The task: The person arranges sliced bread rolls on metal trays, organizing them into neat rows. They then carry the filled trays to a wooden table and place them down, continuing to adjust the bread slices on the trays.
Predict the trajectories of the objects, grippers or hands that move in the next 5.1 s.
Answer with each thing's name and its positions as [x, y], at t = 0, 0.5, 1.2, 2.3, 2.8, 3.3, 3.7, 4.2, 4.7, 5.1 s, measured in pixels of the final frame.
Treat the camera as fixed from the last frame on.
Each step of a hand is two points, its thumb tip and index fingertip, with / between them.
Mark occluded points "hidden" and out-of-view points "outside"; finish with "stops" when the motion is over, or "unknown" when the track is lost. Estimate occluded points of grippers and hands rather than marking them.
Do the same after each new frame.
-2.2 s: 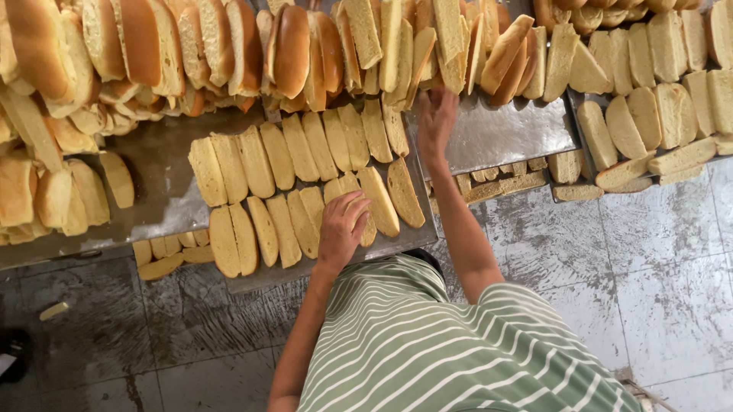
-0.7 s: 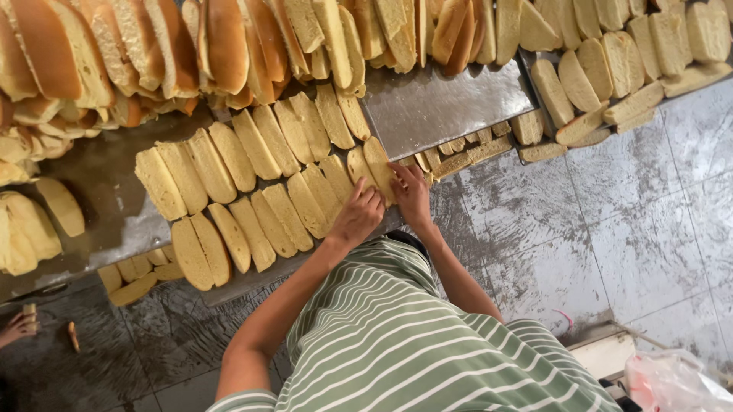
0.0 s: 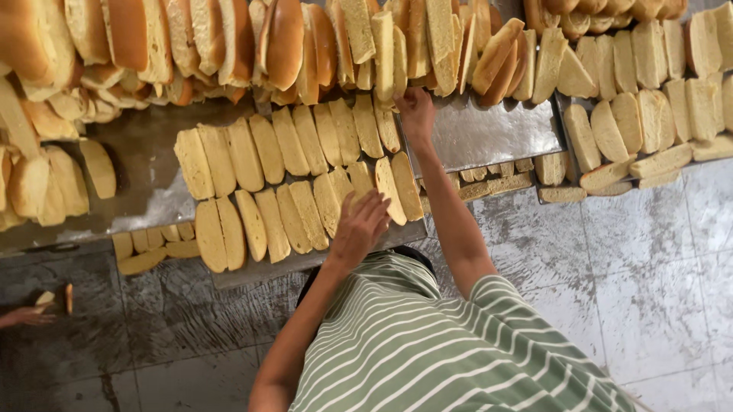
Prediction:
bread roll slice: hidden [420, 96] [371, 243] [314, 285] stops
bread roll slice: hidden [387, 87] [387, 87] [397, 132] [265, 286] [263, 293] [254, 299] stops
bread roll slice: hidden hidden hidden hidden hidden hidden [410, 82] [274, 139] [166, 324] [175, 312]
left hand: [390, 218]/[389, 201] [342, 213]/[333, 192] [352, 238]/[349, 229] [351, 263]/[345, 253] [258, 289]/[249, 278] [270, 282]/[256, 278] [266, 288]/[247, 282] [216, 338]/[205, 336] [175, 319]/[166, 311] [186, 299]/[157, 295]
right hand: [401, 96]/[406, 94] [444, 121]/[442, 120] [393, 242]/[396, 229] [413, 150]/[421, 136] [302, 278]/[292, 264] [303, 281]/[297, 276] [413, 121]/[414, 113] [319, 139]/[306, 146] [211, 307]/[207, 299] [233, 293]/[220, 292]

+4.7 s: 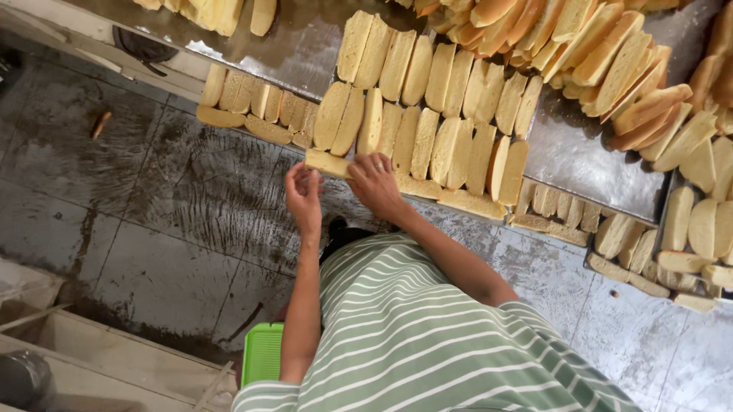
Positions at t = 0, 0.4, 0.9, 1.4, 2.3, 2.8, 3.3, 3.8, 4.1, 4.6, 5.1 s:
metal tray of sliced rolls: [426, 117] [426, 117] [426, 117] [426, 117] [426, 117] [447, 132] [460, 221] [530, 281] [702, 377] outside outside
bread roll slice: [472, 204] [472, 204] [472, 204] [472, 204] [472, 204] [508, 210] [526, 297] [588, 384] outside outside outside
bread roll slice: [412, 185] [412, 185] [412, 185] [412, 185] [412, 185] [431, 199] [445, 289] [499, 351] outside outside outside
bread roll slice: [332, 164] [347, 157] [357, 158] [358, 163] [358, 163] [352, 187] [360, 278] [409, 320] [558, 379] outside outside
left hand: [313, 173]/[304, 163] [331, 161]/[307, 143] [342, 160]/[329, 143] [317, 150]/[305, 136] [303, 139]/[302, 130] [299, 139]/[315, 137] [306, 227]/[315, 215] [348, 244]/[355, 234] [495, 281]/[496, 269] [701, 334]/[697, 340] outside
right hand: [346, 180]/[351, 170] [372, 179]/[366, 170] [385, 181]/[378, 171] [499, 161]/[512, 157] [502, 155]/[517, 153] [526, 178]/[513, 174] [528, 249]/[514, 245] [571, 317]/[559, 310] outside/[666, 401] outside outside

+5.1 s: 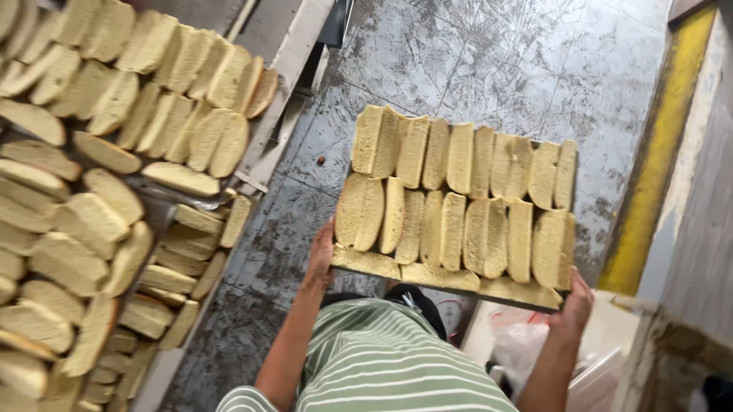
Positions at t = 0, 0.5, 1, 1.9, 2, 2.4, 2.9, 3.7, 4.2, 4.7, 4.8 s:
metal tray of sliced rolls: [456, 208] [402, 106] [400, 63] [382, 57] [373, 73] [317, 181] [237, 369] outside outside outside outside
bread roll slice: [520, 293] [482, 147] [486, 83] [470, 45] [459, 50] [394, 124] [274, 254] outside outside outside outside
bread roll slice: [440, 277] [420, 181] [439, 130] [434, 105] [427, 115] [381, 189] [311, 312] outside outside outside outside
bread roll slice: [366, 263] [363, 208] [392, 169] [397, 164] [394, 177] [368, 258] [347, 377] outside outside outside outside
left hand: [330, 220]/[346, 223] [322, 197]/[321, 190] [349, 169]/[349, 160] [351, 176]/[351, 166] [347, 192]/[346, 182] [325, 290]/[322, 279] outside outside outside outside outside
right hand: [574, 267]/[564, 259] [513, 104]/[501, 111] [501, 30]/[493, 39] outside/[451, 1] outside/[437, 3] [386, 94]/[374, 88] [228, 228]/[233, 233] outside outside outside outside

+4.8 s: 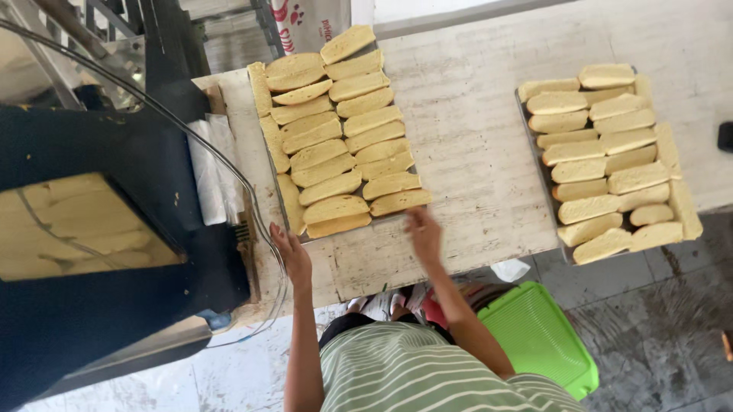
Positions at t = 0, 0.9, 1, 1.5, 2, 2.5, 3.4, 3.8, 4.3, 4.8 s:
metal tray of sliced rolls: [338, 135] [332, 58] [331, 55] [339, 74] stops
metal tray of sliced rolls: [607, 162] [607, 162] [607, 162] [607, 162] [578, 147] [555, 181] [426, 210] [376, 210] [358, 190] [361, 184]
bread roll slice: [291, 204] [280, 129] [278, 126] [261, 120] [261, 120] [261, 120] hidden hidden hidden hidden
bread roll slice: [274, 144] [269, 72] [267, 69] [250, 66] [250, 66] [250, 66] hidden hidden hidden hidden
bread roll slice: [259, 89] [261, 21] [258, 22] [236, 16] [236, 16] [236, 16] hidden hidden hidden hidden
left hand: [293, 232]/[274, 222] [285, 173]/[269, 150] [283, 168]/[267, 143] [369, 175]/[360, 152] [491, 209]/[499, 202] [486, 218]/[490, 219] [364, 250]/[366, 248] [312, 252]/[317, 249] [296, 231]/[302, 228] [297, 220]/[303, 216]
right hand: [406, 220]/[404, 214] [408, 145]/[410, 133] [407, 141]/[409, 129] [497, 174]/[498, 170] [573, 230]/[576, 224] [545, 274]/[539, 270] [475, 308]/[472, 293] [460, 290]/[451, 289] [438, 267]/[428, 269] [438, 262]/[428, 263]

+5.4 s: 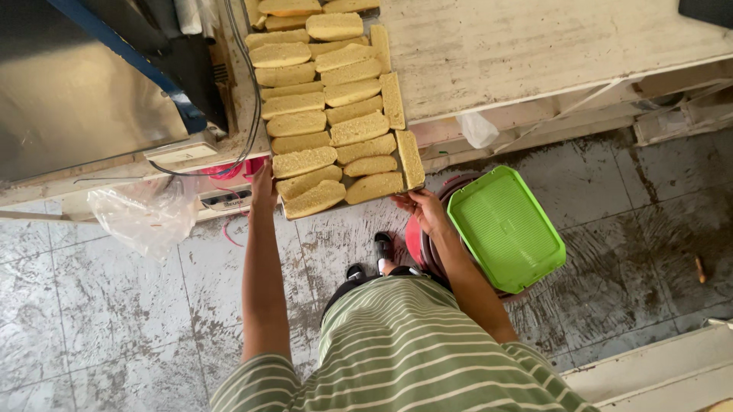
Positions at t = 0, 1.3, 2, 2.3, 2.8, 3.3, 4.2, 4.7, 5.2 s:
metal tray of sliced rolls: [334, 114] [208, 81] stops
metal tray of sliced rolls: hidden hidden [720, 34] [720, 34] [729, 43] outside outside outside outside
black smartphone: [708, 10] [708, 10] [708, 10] [708, 10] [708, 10] [708, 10] [708, 10] [708, 10] outside
bread roll slice: hidden hidden hidden hidden [689, 32] [709, 27] outside outside outside
left hand: [266, 154]/[278, 152] [489, 256]/[490, 248] [645, 143]/[647, 139] [673, 104]/[668, 100] [681, 111]/[680, 108] [687, 114]/[685, 109] [700, 85]/[694, 78] [614, 73]/[606, 66] [557, 54]/[549, 50]
right hand: [412, 191]/[401, 189] [587, 355]/[584, 346] [711, 240]/[703, 232] outside/[725, 183] outside outside outside [672, 14]/[664, 9] outside

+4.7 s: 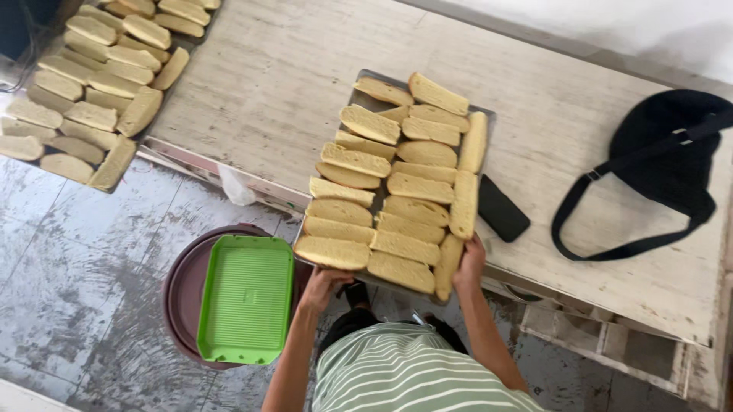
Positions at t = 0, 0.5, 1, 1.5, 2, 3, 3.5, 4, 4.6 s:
metal tray of sliced rolls: [397, 185] [350, 148] [278, 129] stops
black smartphone: [499, 208] [426, 155] [495, 270] hidden hidden hidden hidden hidden hidden
black sling bag: [670, 149] [670, 149] [670, 149] [670, 149] [559, 97] [553, 100] [548, 87] [687, 97] [671, 134]
bread roll slice: [370, 125] [328, 98] [252, 88] stops
left hand: [347, 274]/[347, 262] [304, 223]/[306, 215] [354, 166]/[359, 169] [489, 116]/[500, 106] [585, 72]/[589, 30] [279, 156]/[278, 148] [285, 143]/[285, 136] [226, 212]/[222, 208] [254, 183]/[249, 174]
right hand: [466, 236]/[461, 227] [454, 214]/[486, 184] [487, 293]/[535, 304] [517, 239]/[544, 247] [547, 261]/[550, 269] [684, 109]/[693, 114] [571, 91]/[576, 101] [732, 97]/outside [542, 122]/[544, 120]

